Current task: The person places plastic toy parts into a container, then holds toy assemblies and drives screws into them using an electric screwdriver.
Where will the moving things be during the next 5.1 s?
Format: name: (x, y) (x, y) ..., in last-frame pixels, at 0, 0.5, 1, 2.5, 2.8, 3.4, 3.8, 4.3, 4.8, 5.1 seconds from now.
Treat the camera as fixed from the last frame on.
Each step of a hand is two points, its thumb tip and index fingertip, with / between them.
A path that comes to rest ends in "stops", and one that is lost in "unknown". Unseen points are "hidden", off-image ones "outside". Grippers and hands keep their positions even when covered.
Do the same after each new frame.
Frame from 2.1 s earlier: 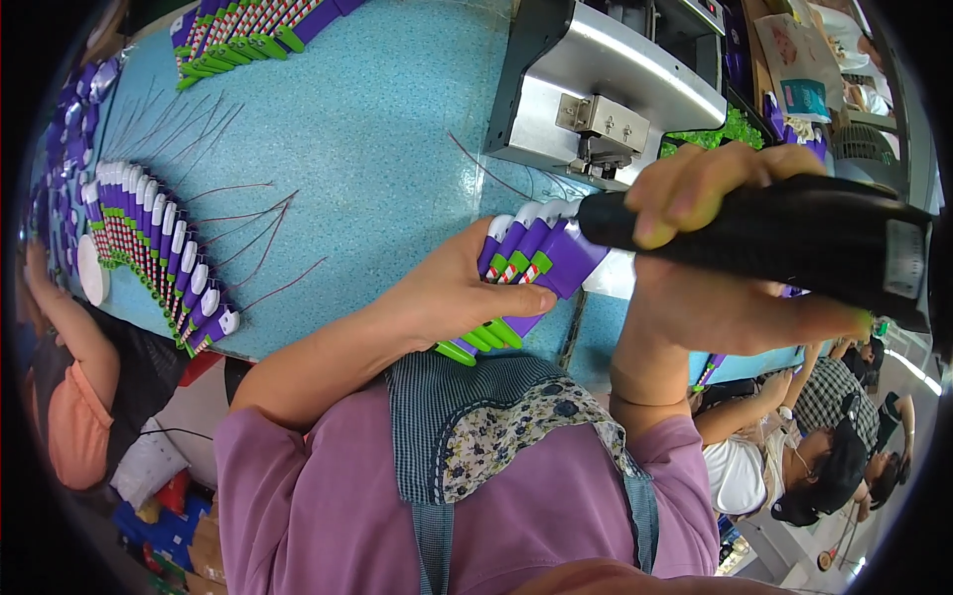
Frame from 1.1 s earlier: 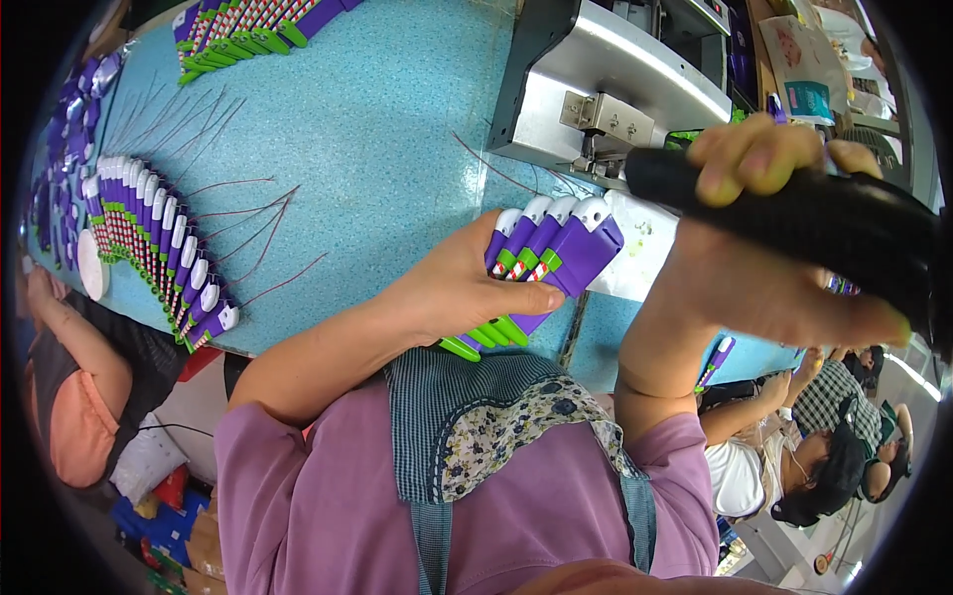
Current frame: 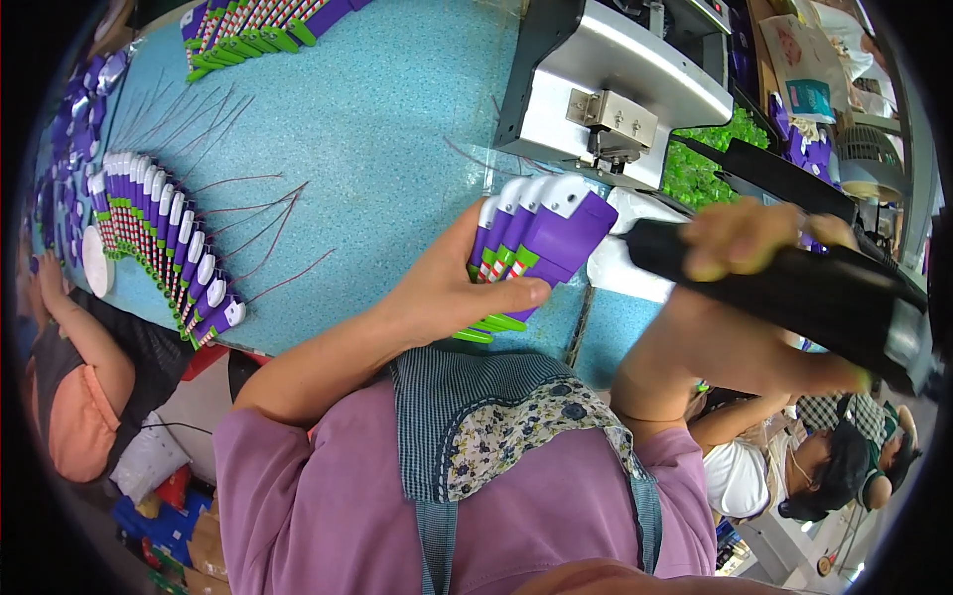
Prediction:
black electric screwdriver: (774, 286) (785, 212) (759, 245) (760, 244) (746, 231) (755, 245) (739, 253) (727, 257) (743, 245) (729, 246)
bunch of purple-green toy knives: (533, 250) (514, 252) (519, 257) (505, 238) (509, 237) (500, 234) (501, 234) (491, 243) outside outside
left hand: (550, 292)/(533, 218) (550, 290)/(530, 252) (554, 298)/(526, 252) (555, 274)/(546, 259) (556, 272)/(545, 256) (551, 265)/(547, 253) (550, 266)/(544, 248) (540, 276)/(533, 256) outside outside
right hand: (846, 420)/(832, 220) (867, 368)/(840, 138) (836, 390)/(805, 148) (853, 369)/(800, 141) (838, 346)/(749, 140) (846, 369)/(791, 147) (831, 366)/(747, 154) (813, 375)/(723, 172) (807, 339)/(741, 165) (785, 317)/(718, 188)

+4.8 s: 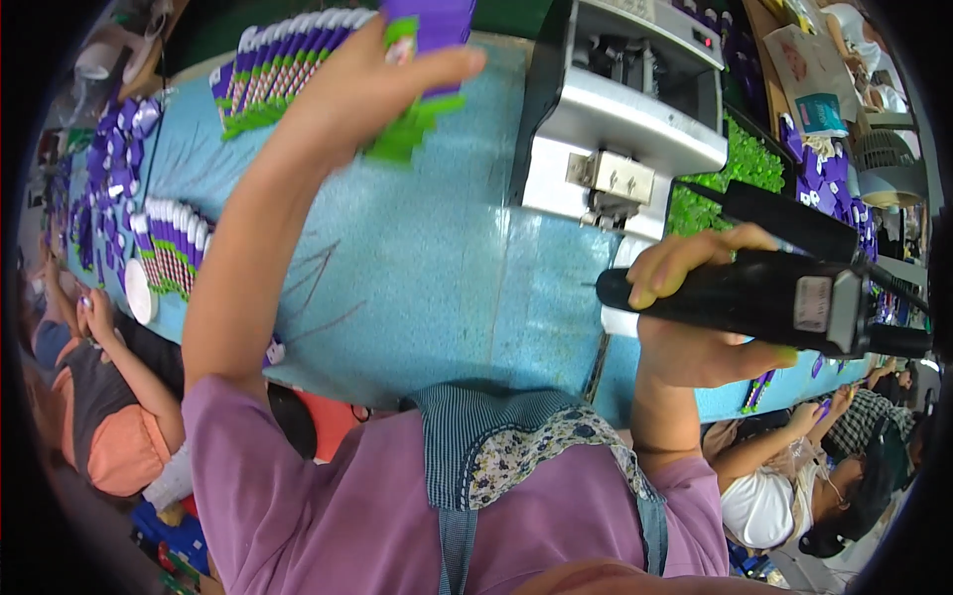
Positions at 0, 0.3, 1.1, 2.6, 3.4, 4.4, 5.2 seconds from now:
black electric screwdriver: (737, 297) (726, 297) (727, 303) (746, 338) (731, 310) (712, 289) (691, 297)
bunch of purple-green toy knives: (420, 52) outside outside hidden hidden hidden hidden
bunch of purple-green toy knives: hidden hidden (354, 44) (541, 324) stops
left hand: (493, 65)/(464, 50) outside (355, 73)/(309, 28) (566, 360)/(568, 295) (577, 353)/(582, 299) (582, 351)/(578, 298) (584, 356)/(584, 298)
right hand: (803, 389)/(737, 213) (783, 365)/(717, 236) (786, 361)/(719, 235) (821, 461)/(773, 248) (827, 422)/(745, 212) (820, 395)/(706, 209) (810, 413)/(692, 205)

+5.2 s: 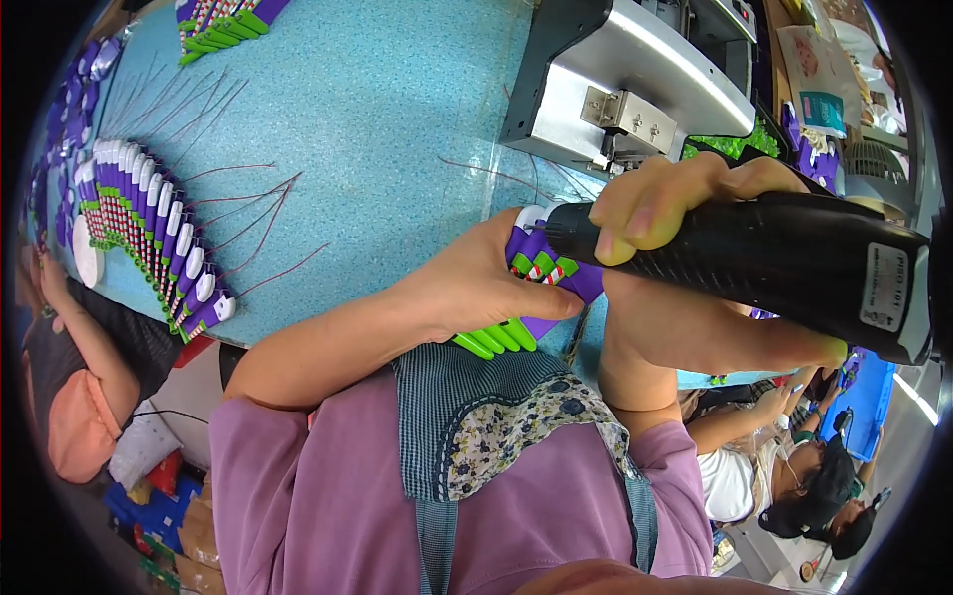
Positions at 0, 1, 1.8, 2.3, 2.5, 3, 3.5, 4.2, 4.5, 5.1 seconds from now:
black electric screwdriver: (737, 253) (817, 235) (776, 260) (775, 273) (766, 264) (803, 199) (756, 253) (769, 261) (742, 267) (777, 273)
bunch of purple-green toy knives: (539, 275) (522, 255) (520, 258) (515, 250) (516, 248) (516, 245) (511, 241) (502, 238) (503, 239) outside
left hand: (582, 311)/(578, 249) (553, 292)/(536, 262) (559, 305)/(536, 253) (555, 295)/(535, 243) (554, 293)/(534, 242) (555, 291)/(544, 262) (552, 286)/(544, 264) (548, 275)/(545, 252) (548, 277)/(544, 255) outside
right hand: (834, 385)/(757, 155) (875, 386)/(886, 176) (849, 416)/(848, 177) (846, 415)/(836, 189) (834, 407)/(805, 181) (885, 362)/(876, 144) (833, 379)/(765, 171) (852, 391)/(817, 174) (819, 381)/(739, 184) (830, 364)/(791, 204)

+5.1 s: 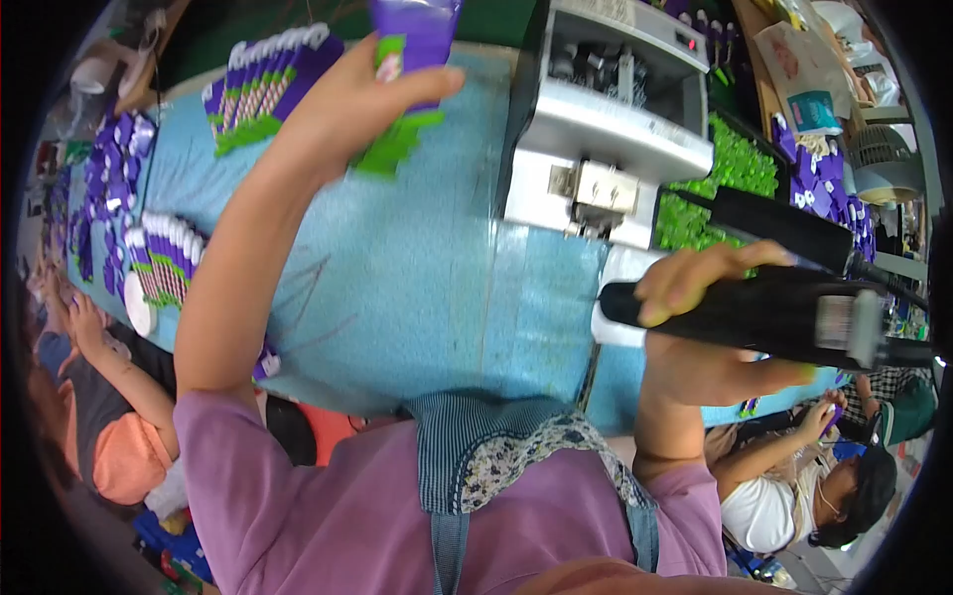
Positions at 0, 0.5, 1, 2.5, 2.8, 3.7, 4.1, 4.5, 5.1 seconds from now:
black electric screwdriver: (744, 312) (690, 290) (682, 285) (722, 325) (742, 294) (751, 272) (689, 310) (762, 243) (661, 310)
bunch of purple-green toy knives: (411, 62) outside outside hidden hidden hidden hidden hidden hidden
bunch of purple-green toy knives: hidden hidden (293, 69) (524, 330) (527, 330) (536, 333) (530, 337) (541, 333) (527, 338)
left hand: (463, 75)/(445, 71) outside (300, 100)/(254, 64) (549, 371)/(547, 306) (550, 370)/(548, 309) (559, 373)/(560, 307) (562, 374)/(573, 310) (563, 375)/(564, 306) (566, 376)/(564, 309)
right hand: (816, 395)/(753, 238) (753, 345)/(676, 234) (744, 331)/(669, 222) (825, 454)/(761, 237) (851, 428)/(799, 221) (862, 402)/(803, 196) (801, 411)/(685, 216) (887, 390)/(821, 155) (780, 412)/(648, 216)

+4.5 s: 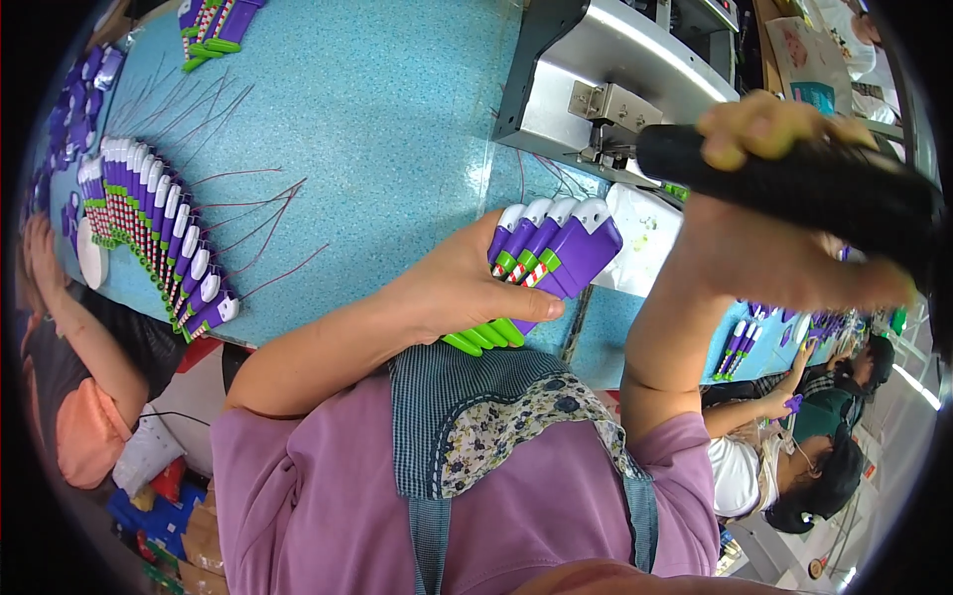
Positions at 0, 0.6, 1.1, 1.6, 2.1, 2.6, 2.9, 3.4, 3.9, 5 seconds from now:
black electric screwdriver: (797, 181) (706, 230) (715, 257) (765, 301) (791, 216) (764, 246) (790, 191) (761, 244) (752, 235) (752, 229)
bunch of purple-green toy knives: (542, 265) (528, 272) (532, 279) (537, 244) (509, 244) (513, 251) (515, 243) (509, 241) (511, 244) (508, 237)
left hand: (568, 310)/(564, 239) (571, 311)/(564, 243) (573, 320)/(560, 246) (561, 285)/(538, 211) (549, 283)/(522, 243) (552, 295)/(521, 245) (552, 292)/(529, 244) (549, 286)/(528, 239) (550, 288)/(529, 241) (550, 280)/(541, 250)
right hand: (896, 335)/(859, 112) (812, 344)/(703, 132) (807, 380)/(718, 160) (812, 427)/(806, 230) (857, 374)/(852, 154) (830, 401)/(815, 158) (880, 341)/(850, 115) (832, 396)/(800, 163) (841, 382)/(789, 139) (845, 364)/(766, 125)

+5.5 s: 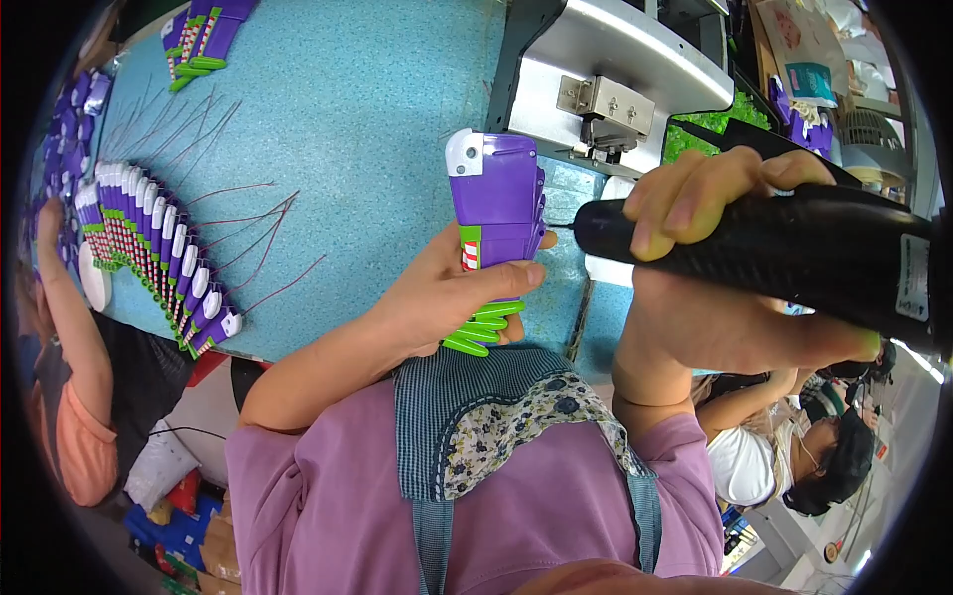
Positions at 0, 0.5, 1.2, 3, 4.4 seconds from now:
black electric screwdriver: (756, 247) (736, 237) (715, 224) (696, 192) (705, 189)
bunch of purple-green toy knives: (496, 232) (494, 230) outside outside hidden
bunch of purple-green toy knives: (203, 36) (203, 36) (203, 36) outside (436, 245)
left hand: (546, 270)/(541, 246) (542, 272)/(535, 245) outside outside (424, 272)/(401, 182)
right hand: (851, 375)/(791, 138) (829, 358)/(730, 155) (768, 287)/(690, 162) (743, 243)/(674, 125) (748, 243)/(672, 129)

